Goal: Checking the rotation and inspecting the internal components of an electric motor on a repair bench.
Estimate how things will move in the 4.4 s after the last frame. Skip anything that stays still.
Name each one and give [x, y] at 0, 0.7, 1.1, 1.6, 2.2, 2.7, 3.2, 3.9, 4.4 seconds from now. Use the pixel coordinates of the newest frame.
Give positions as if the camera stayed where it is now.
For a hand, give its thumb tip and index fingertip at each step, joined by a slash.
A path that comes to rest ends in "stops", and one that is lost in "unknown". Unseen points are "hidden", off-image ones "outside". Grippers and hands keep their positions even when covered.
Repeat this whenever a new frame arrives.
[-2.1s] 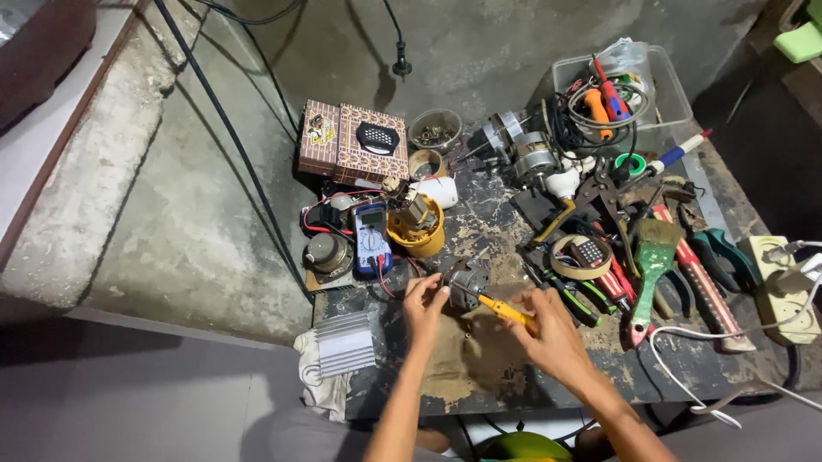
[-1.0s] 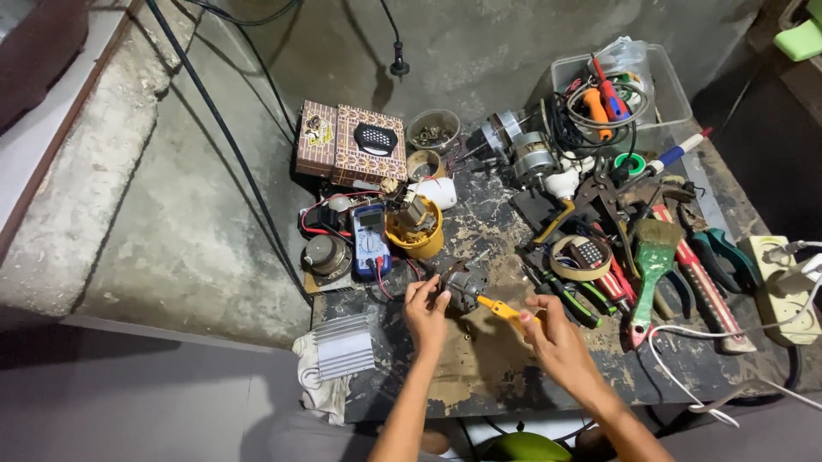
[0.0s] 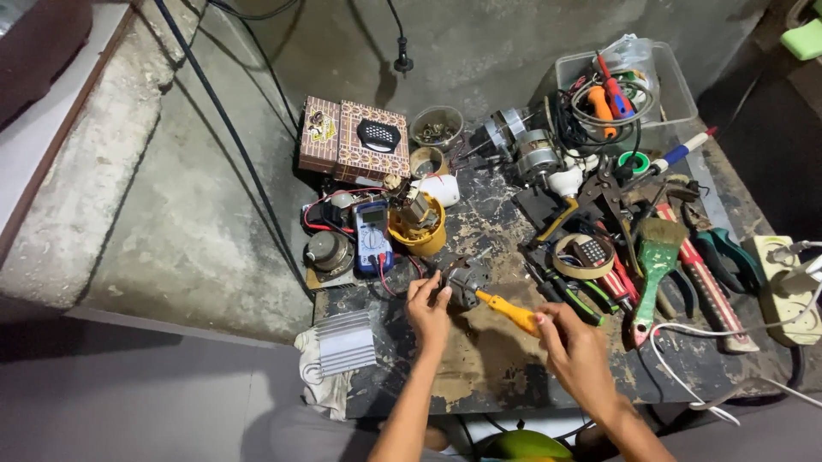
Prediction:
right hand: [541, 321]/[533, 318] [541, 314]/[537, 316] [543, 327]/[550, 320] [540, 336]/[548, 322] [542, 327]/[556, 332] [540, 332]/[553, 314] [543, 338]/[550, 316] [527, 340]/[542, 321] [523, 340]/[537, 315]

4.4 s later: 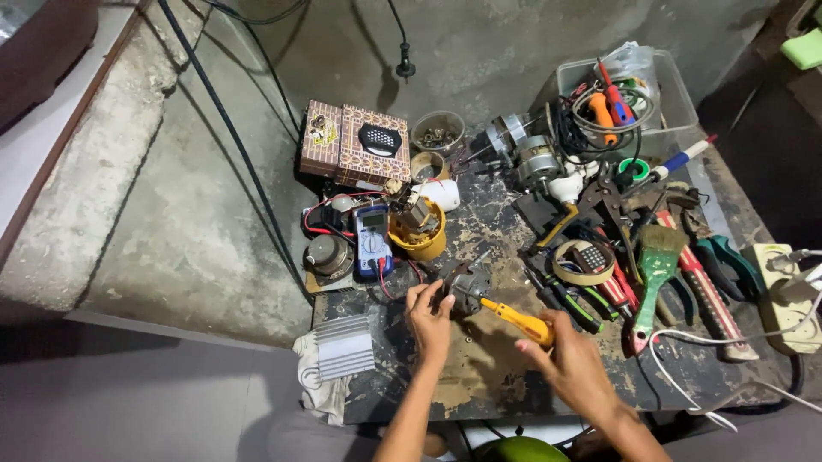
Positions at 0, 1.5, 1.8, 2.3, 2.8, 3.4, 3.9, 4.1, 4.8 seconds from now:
small grey electric motor: [466, 289] [465, 288] [466, 287] [461, 288] [461, 288] [461, 288] [461, 288] [461, 288] [450, 284]
yellow-handled screwdriver: [507, 313] [488, 314] [497, 321] [540, 346] [540, 336] [547, 344] stops
thin metal bolt: hidden [467, 331] [467, 331] [467, 331] [467, 331] [471, 328] [478, 340] [482, 336] [489, 349]
left hand: [451, 293]/[442, 283] [450, 295]/[442, 280] [449, 295]/[441, 278] [456, 335]/[457, 329] [472, 339]/[464, 338] [437, 331]/[442, 326] [424, 318]/[429, 324] [472, 327]/[432, 301] [459, 303]/[426, 291]
right hand: [523, 345]/[537, 321] [524, 341]/[527, 326] [537, 329]/[524, 328] [574, 363]/[579, 379] [557, 359]/[569, 348] [473, 342]/[484, 338] [482, 347]/[489, 344] [487, 345]/[494, 344] [495, 350]/[498, 352]

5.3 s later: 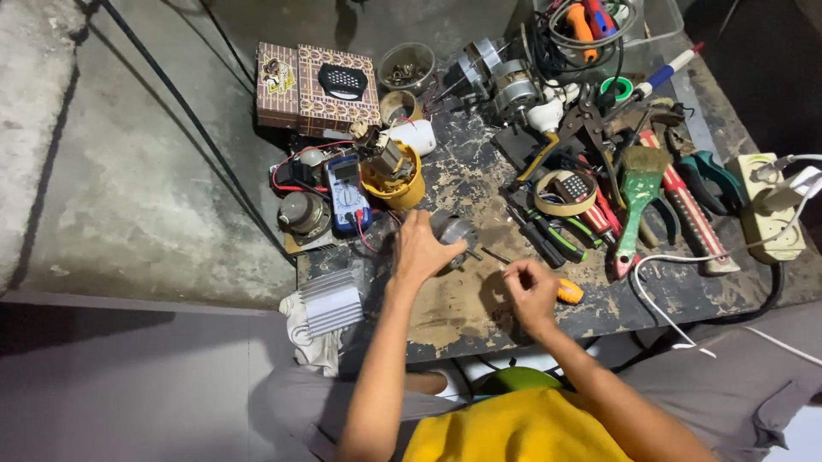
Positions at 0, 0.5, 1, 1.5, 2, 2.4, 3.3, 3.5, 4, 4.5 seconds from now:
small grey electric motor: [450, 239] [445, 232] [443, 231] [449, 237] [452, 238] [462, 236] [459, 242] [455, 252] [458, 254] [461, 255]
thin metal bolt: [503, 269] [464, 224] hidden hidden hidden hidden hidden hidden hidden hidden
left hand: [466, 245]/[432, 222] [458, 242]/[426, 219] [457, 246]/[428, 219] [468, 254]/[435, 223] [473, 257]/[435, 222] [472, 242]/[452, 213] [443, 218]/[440, 199] [446, 220]/[440, 203] [438, 233]/[435, 213] [453, 239]/[452, 221]
right hand: [511, 272]/[506, 273] [470, 232]/[472, 230] [456, 227]/[463, 227] [463, 231]/[468, 225] [462, 233]/[460, 223] [475, 233]/[479, 228] [467, 252]/[469, 222] [462, 261]/[460, 232] [470, 245]/[462, 234] [469, 245]/[462, 234]

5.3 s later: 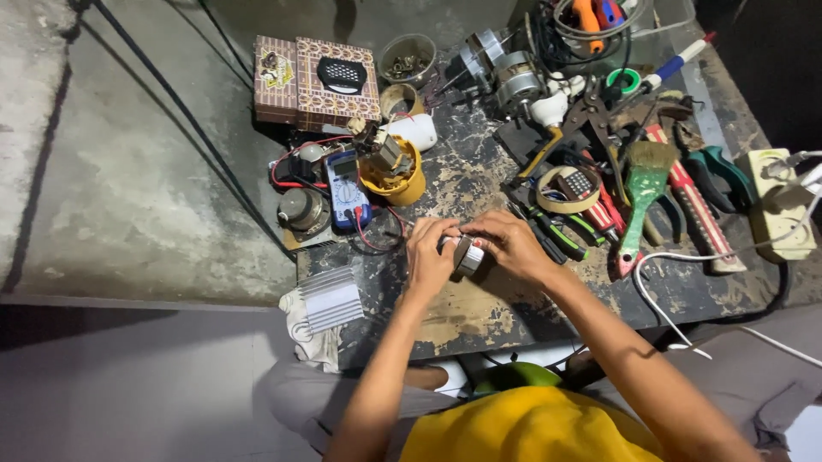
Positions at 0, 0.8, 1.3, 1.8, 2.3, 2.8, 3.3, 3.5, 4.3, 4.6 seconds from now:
yellow-handled screwdriver: [528, 290] [528, 290] [528, 290] [528, 290] [528, 290] [528, 290] [528, 290] [528, 290] [536, 272] [527, 281]
left hand: [452, 240]/[456, 226] [451, 230]/[451, 229] [454, 230]/[455, 230] [457, 233]/[456, 232] [457, 234]/[460, 232] [455, 241]/[462, 234] [461, 245]/[462, 237] [467, 246]/[464, 238] stops
right hand: [471, 242]/[465, 231] [467, 244]/[461, 230] [467, 242]/[460, 230] [466, 244]/[459, 231] [470, 245]/[467, 231] [471, 248]/[468, 231] [471, 250]/[470, 233] [471, 251]/[470, 234] [551, 292]/[556, 276] [546, 300]/[549, 288]

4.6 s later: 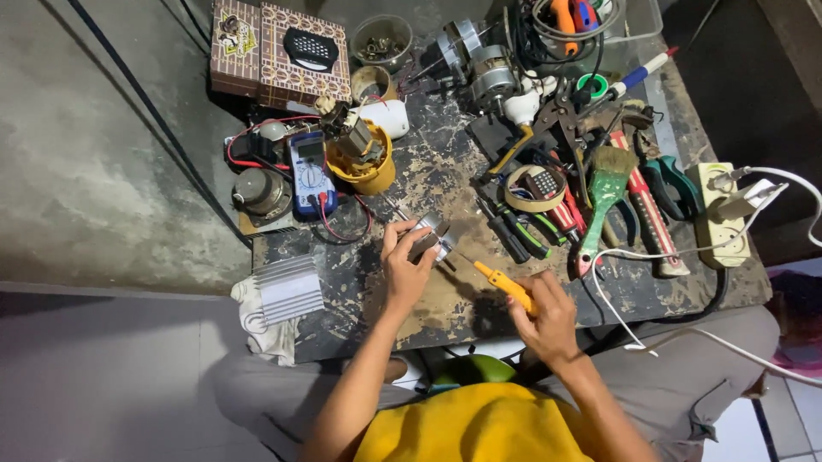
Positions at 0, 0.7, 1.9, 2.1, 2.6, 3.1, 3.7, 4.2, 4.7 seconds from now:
small grey electric motor: [430, 240] [423, 236] [423, 236] [420, 226] [422, 235] stops
yellow-handled screwdriver: [500, 280] [491, 273] [485, 269] [478, 258] [478, 271] [478, 268] stops
left hand: [437, 246]/[430, 231] [431, 236]/[423, 223] [431, 234]/[422, 219] [428, 227]/[421, 212] stops
right hand: [510, 297]/[514, 285] [509, 290]/[513, 280] [498, 284]/[501, 283] [497, 273]/[495, 275] [497, 273]/[492, 283] [495, 270]/[489, 274] [484, 272]/[487, 260] [483, 274]/[488, 265] [496, 266]/[492, 266]

